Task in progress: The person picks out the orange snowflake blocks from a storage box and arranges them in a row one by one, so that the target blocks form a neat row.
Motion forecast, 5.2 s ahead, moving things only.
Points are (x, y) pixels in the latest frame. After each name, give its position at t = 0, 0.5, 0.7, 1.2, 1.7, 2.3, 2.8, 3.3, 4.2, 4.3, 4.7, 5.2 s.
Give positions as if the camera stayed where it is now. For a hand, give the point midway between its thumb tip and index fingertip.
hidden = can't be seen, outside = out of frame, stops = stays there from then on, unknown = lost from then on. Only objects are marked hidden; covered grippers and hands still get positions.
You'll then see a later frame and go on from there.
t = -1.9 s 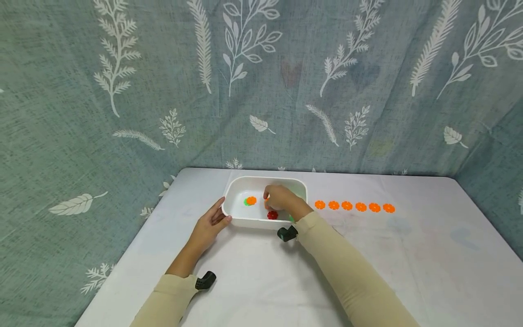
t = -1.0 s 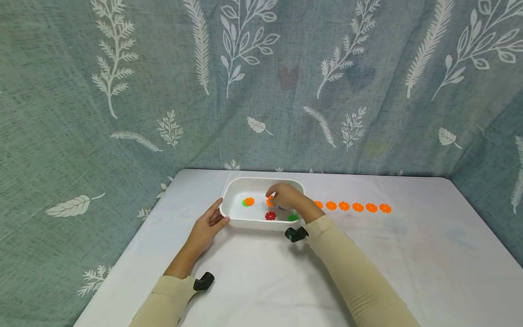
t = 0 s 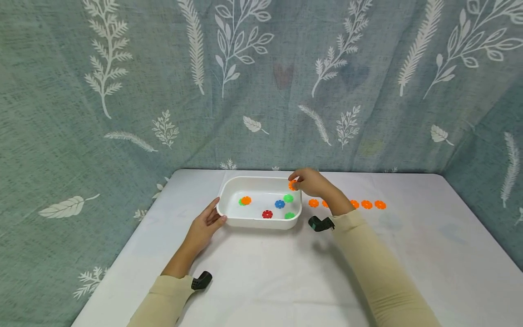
orange snowflake block: (293, 185) (304, 187) (309, 188) (322, 189) (337, 192) (362, 196) (380, 201) (389, 203) (392, 204) stops
right hand: (280, 184) (292, 184) (297, 186) (309, 186) (325, 190) (348, 193) (366, 198) (377, 200) (384, 203) (383, 203) (382, 199) (331, 188)

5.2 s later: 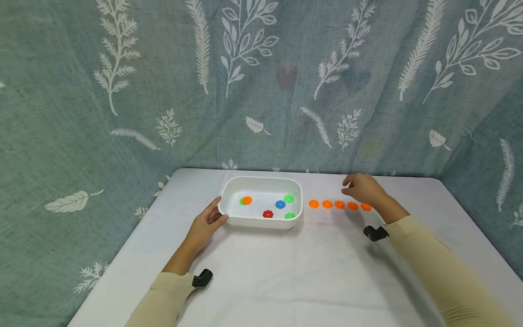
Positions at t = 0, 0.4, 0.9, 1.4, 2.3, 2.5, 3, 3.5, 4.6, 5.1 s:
orange snowflake block: (247, 200) (247, 200) (247, 200) (247, 200) (246, 200) (246, 199) (250, 205) (260, 204) (292, 190) (325, 193)
right hand: (332, 189) (293, 183) (266, 191) (247, 197) (238, 198) (239, 200) (244, 203) (252, 202) (284, 189) (317, 192)

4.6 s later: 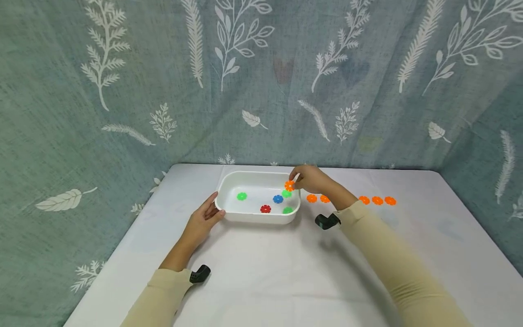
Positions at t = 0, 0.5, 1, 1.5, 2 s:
orange snowflake block: (289, 185) (323, 189) (358, 196) (390, 198) (404, 200)
right hand: (281, 185) (315, 187) (349, 194) (381, 196) (396, 197)

